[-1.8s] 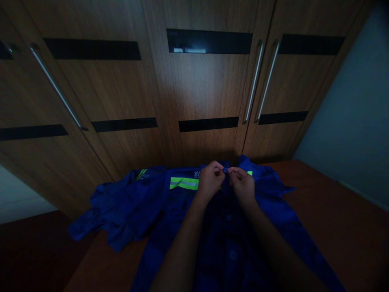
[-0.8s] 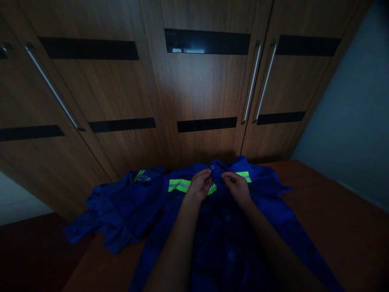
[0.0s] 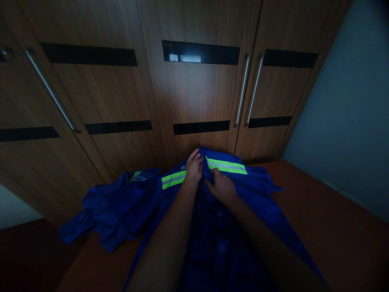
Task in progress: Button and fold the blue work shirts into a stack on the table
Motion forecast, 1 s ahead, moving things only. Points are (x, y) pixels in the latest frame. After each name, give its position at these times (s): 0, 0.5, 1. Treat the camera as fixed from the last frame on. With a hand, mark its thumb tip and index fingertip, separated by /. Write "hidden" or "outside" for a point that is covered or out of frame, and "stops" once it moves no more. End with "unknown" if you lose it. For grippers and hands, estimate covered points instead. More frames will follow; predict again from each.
blue work shirt with reflective stripes: (219, 223) (220, 231) (224, 240)
left hand: (204, 158)/(199, 150) (209, 173)/(205, 163) (235, 245)/(229, 242)
right hand: (209, 182)/(211, 175) (213, 198)/(213, 190) (223, 201)/(223, 203)

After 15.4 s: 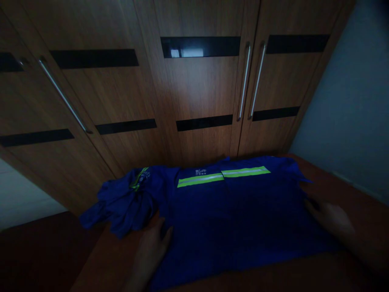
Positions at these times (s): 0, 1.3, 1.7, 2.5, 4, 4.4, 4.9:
blue work shirt with reflective stripes: (234, 217) (242, 229) (238, 228) (241, 229) (245, 230) stops
left hand: (170, 226)/(170, 222) (166, 223)/(167, 232) (169, 218)/(168, 227) (237, 273)/(243, 237) (193, 259)/(194, 230) (155, 192)/(146, 193) (158, 191)/(155, 185)

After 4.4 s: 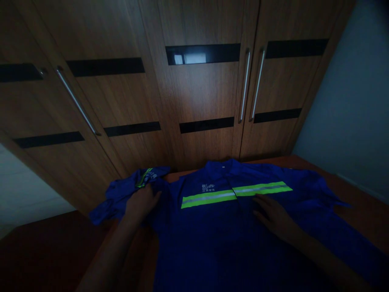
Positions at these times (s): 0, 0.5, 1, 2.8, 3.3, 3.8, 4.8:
blue work shirt with reflective stripes: (243, 231) (245, 231) (245, 232) (238, 224) (238, 224) (234, 225) (233, 221)
left hand: (159, 191)/(151, 192) (162, 190)/(159, 184) (155, 192)/(160, 180) (187, 221)/(188, 203) (187, 221)/(188, 203) unknown

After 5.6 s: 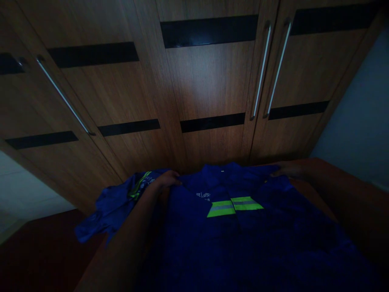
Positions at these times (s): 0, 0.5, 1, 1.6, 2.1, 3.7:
blue work shirt with reflective stripes: (243, 235) (243, 231) (255, 273) (257, 278) (259, 291) (257, 280)
left hand: (182, 184)/(182, 183) (175, 170)/(178, 167) (156, 279)/(166, 269) outside/(165, 288) (219, 283)/(234, 258) (175, 241)/(169, 222)
right hand: (273, 178)/(264, 173) (278, 157)/(275, 158) (370, 256)/(356, 246) (369, 271)/(343, 257) (287, 257)/(270, 232) (326, 219)/(320, 214)

